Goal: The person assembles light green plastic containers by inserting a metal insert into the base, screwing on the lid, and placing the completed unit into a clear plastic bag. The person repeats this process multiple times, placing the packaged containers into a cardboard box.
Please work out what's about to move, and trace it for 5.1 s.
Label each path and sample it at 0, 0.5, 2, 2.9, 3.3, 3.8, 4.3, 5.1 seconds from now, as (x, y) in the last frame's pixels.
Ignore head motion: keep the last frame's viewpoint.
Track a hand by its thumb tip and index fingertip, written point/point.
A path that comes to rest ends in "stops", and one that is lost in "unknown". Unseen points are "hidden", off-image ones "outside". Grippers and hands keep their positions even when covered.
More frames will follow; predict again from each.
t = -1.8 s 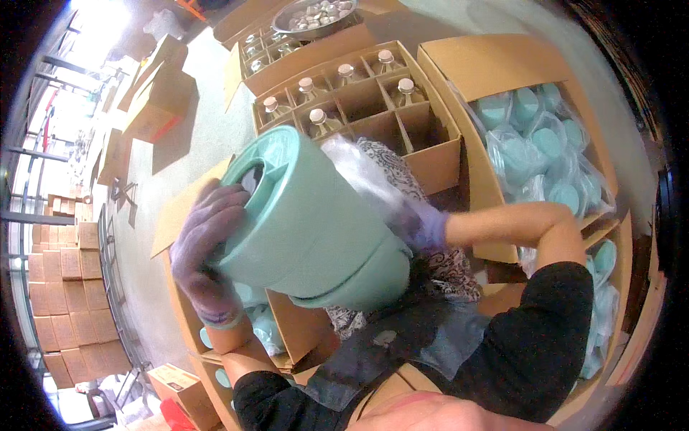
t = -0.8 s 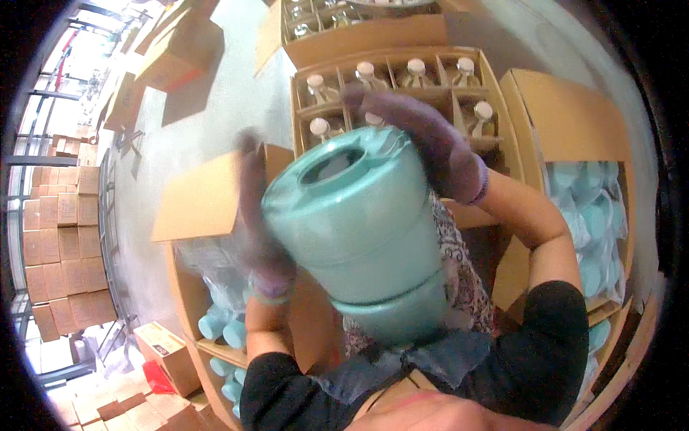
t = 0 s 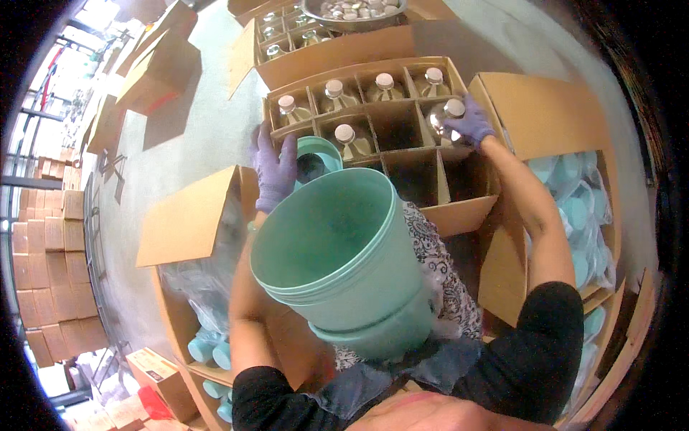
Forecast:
light green plastic thermos shell: (350, 269) (350, 269) (350, 269) (350, 269) (350, 269) (367, 283) (375, 286) (356, 268)
light green screw-on base lid: (314, 162) (263, 248) (291, 157) (144, 373) (145, 344) (273, 286) (328, 282) (338, 204)
shiny silver flask insert: (446, 121) (281, 99) (317, 242) (311, 273) (311, 273) hidden hidden hidden
left hand: (292, 137)/(268, 121) (234, 99)/(299, 59) (304, 159)/(296, 137) (235, 214)/(134, 147) (234, 187)/(173, 136) (230, 199)/(266, 169) (260, 213)/(298, 193) (299, 170)/(314, 143)
right hand: (443, 115)/(455, 88) (361, 223)/(247, 172) (370, 237)/(350, 194) (219, 150)/(184, 71) (221, 40)/(195, 66) (351, 235)/(276, 197) (369, 118)/(325, 152) (336, 131)/(331, 140)

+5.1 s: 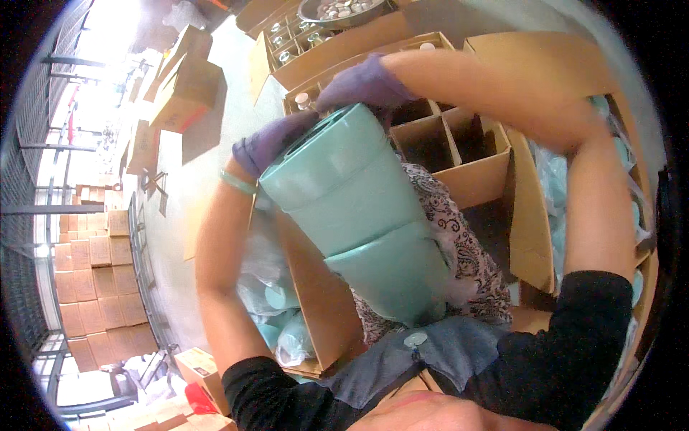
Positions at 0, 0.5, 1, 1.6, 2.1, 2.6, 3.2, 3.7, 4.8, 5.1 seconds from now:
light green plastic thermos shell: (371, 232) (371, 233) (381, 236) (369, 232) (386, 230) (428, 226) (443, 219) (459, 214) (396, 237) (414, 249)
light green screw-on base lid: (321, 156) (328, 164) (352, 156) (329, 157) (310, 154) (356, 158) (380, 150) (365, 143) (350, 168) (365, 190)
left hand: (311, 147)/(322, 124) (336, 152)/(351, 133) (364, 236)/(324, 135) (265, 177)/(280, 150) (273, 180)/(302, 123) (278, 166)/(331, 125) (306, 151)/(367, 119) (364, 213)/(369, 159) (292, 153)/(320, 108) (298, 195)/(332, 104)
right hand: (325, 107)/(329, 117) (374, 133)/(347, 123) (381, 194)/(356, 106) (378, 105)/(341, 120) (317, 182)/(269, 125) (407, 173)/(374, 119) (406, 71)/(379, 92) (277, 101)/(295, 96) (342, 140)/(332, 149) (391, 169)/(343, 181)

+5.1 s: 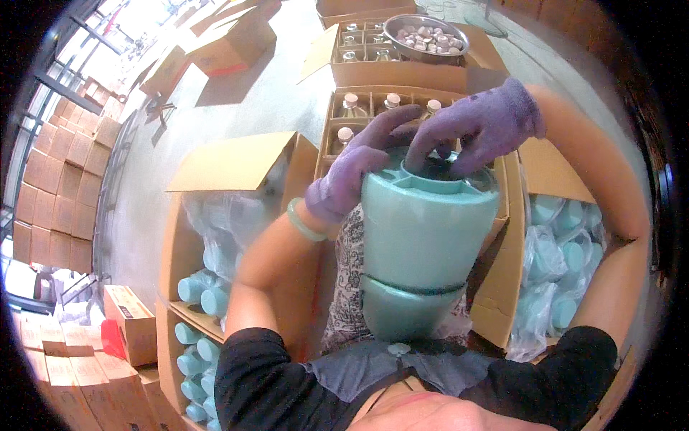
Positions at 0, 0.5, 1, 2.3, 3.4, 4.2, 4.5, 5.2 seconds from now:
light green plastic thermos shell: (418, 259) (403, 314) (385, 368) (385, 393) (381, 282) (384, 237) (376, 221) (376, 221)
light green screw-on base lid: (431, 183) (421, 243) (395, 321) (405, 336) (363, 196) (375, 162) (367, 152) (367, 152)
clear plastic bag: (456, 323) (456, 323) (456, 323) (456, 323) (456, 323) (379, 77) (337, 49) (346, 117)
left hand: (383, 161)/(424, 111) (360, 211)/(400, 120) (330, 274)/(394, 153) (347, 270)/(414, 152) (312, 178)/(350, 127) (334, 147)/(366, 139) (340, 77)/(292, 43) (294, 125)/(276, 112)
right hand: (459, 176)/(416, 170) (455, 233)/(416, 205) (451, 294)/(382, 285) (458, 303)/(390, 306) (423, 161)/(418, 143) (430, 33)/(435, 32) (394, 53)/(387, 45) (442, 154)/(443, 149)

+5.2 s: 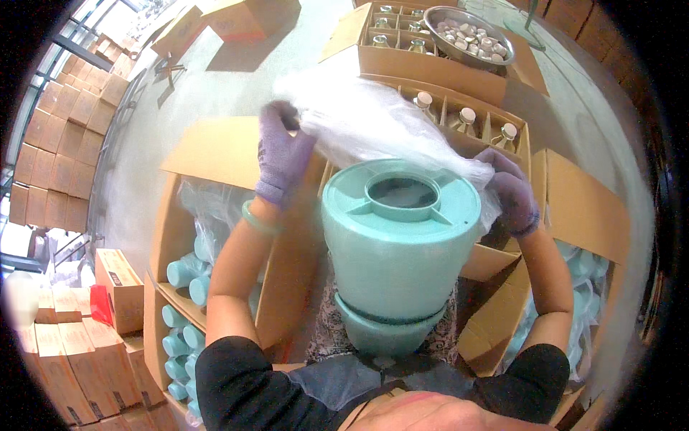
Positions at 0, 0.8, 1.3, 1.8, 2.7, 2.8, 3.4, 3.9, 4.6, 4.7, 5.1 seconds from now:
light green plastic thermos shell: (395, 280) (395, 280) (365, 276) (171, 345) (173, 347) (173, 347) hidden hidden hidden hidden hidden
light green screw-on base lid: (402, 199) (402, 199) (325, 186) hidden hidden hidden hidden hidden hidden hidden hidden
clear plastic bag: (377, 127) (384, 271) (372, 247) (146, 307) (175, 349) (175, 349) hidden hidden hidden hidden hidden
light green plastic thermos shell: hidden hidden hidden hidden hidden hidden (204, 250) (193, 352) (373, 190) (385, 193) (425, 279)
clear plastic bag: hidden hidden hidden hidden hidden hidden (189, 251) (179, 373) (375, 313) (379, 315) (305, 193)
left hand: (310, 120)/(290, 100) (312, 293)/(312, 288) (359, 369)/(346, 323) (172, 375)/(143, 337) (235, 241)/(228, 227) (235, 242)/(229, 229) (158, 249)/(159, 243) outside/(91, 392) (338, 275)/(353, 246) (341, 275)/(356, 246) (311, 185)/(330, 166)
right hand: (478, 190)/(480, 183) (459, 340)/(448, 333) (421, 330)/(419, 312) (179, 303)/(169, 291) (220, 374)/(196, 359) (225, 377)/(202, 362) (259, 375)/(242, 367) (170, 286)/(166, 234) (532, 317)/(565, 251) (534, 343)/(593, 273) (455, 382)/(462, 360)

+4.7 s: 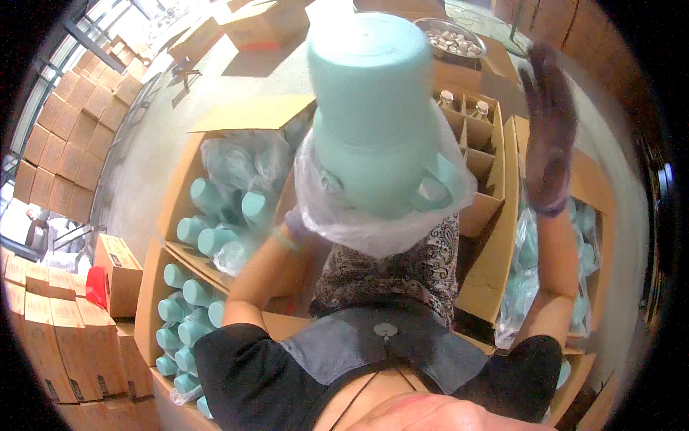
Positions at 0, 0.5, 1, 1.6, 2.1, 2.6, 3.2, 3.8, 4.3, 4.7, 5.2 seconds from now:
light green plastic thermos shell: (379, 124) (413, 182) (397, 181) (373, 175) (388, 140) (381, 146) (388, 157) stops
light green screw-on base lid: hidden (320, 129) (406, 104) (343, 114) (389, 92) (375, 101) (360, 104) (366, 104) (359, 92) (350, 78) (367, 111)
shiny silver flask insert: (403, 123) (403, 123) (403, 123) (403, 123) hidden hidden (404, 122) (412, 78) (391, 43) (398, 85) (398, 111)
clear plastic bag: (379, 215) (321, 120) (383, 83) (425, 253) (436, 258) stops
left hand: (347, 171)/(358, 160) (326, 114)/(339, 106) (360, 48)/(382, 49) (309, 99)/(330, 102) (330, 81)/(345, 70) (328, 74)/(327, 68) (334, 87)/(351, 95) (356, 89)/(364, 101) (344, 40)/(383, 43) (362, 81)/(382, 76) (375, 118)/(374, 102)
right hand: (494, 140)/(505, 82) (459, 258)/(456, 209) (406, 67)/(391, 64) (422, 258)/(415, 249) (428, 77)/(398, 75) (426, 82)/(396, 70) (396, 119)/(396, 106) (411, 68)/(425, 42) outside (423, 79)/(415, 56) (404, 114)/(390, 105)

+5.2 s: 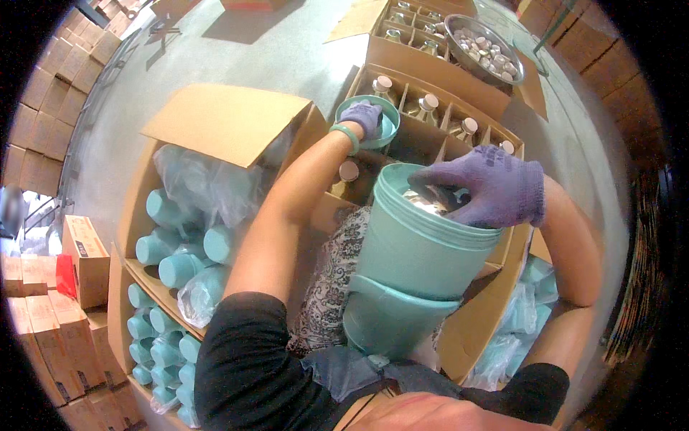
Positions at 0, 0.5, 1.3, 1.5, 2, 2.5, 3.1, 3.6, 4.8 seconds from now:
light green plastic thermos shell: (415, 269) (415, 269) (415, 269) (415, 269) (401, 274) (397, 273) (393, 286) (398, 269) (386, 279)
light green screw-on base lid: (368, 121) (418, 83) (504, 111) (480, 144) (447, 186) (449, 198) (446, 212) (452, 195) (419, 204)
left hand: (377, 133)/(378, 110) (412, 86)/(416, 47) (433, 143)/(414, 18) (327, 54)/(360, 22) (387, 122)/(422, 122) (408, 150)/(431, 159) (398, 253)/(410, 156) (369, 132)/(412, 124) (358, 114)/(399, 99)
right hand: (443, 223)/(420, 181) (477, 70)/(448, 48) (545, 202)/(557, 83) (510, 193)/(496, 113) (493, 220)/(456, 164) (497, 182)/(465, 152) (470, 260)/(482, 194) (535, 216)/(512, 158) (507, 192)/(472, 157)

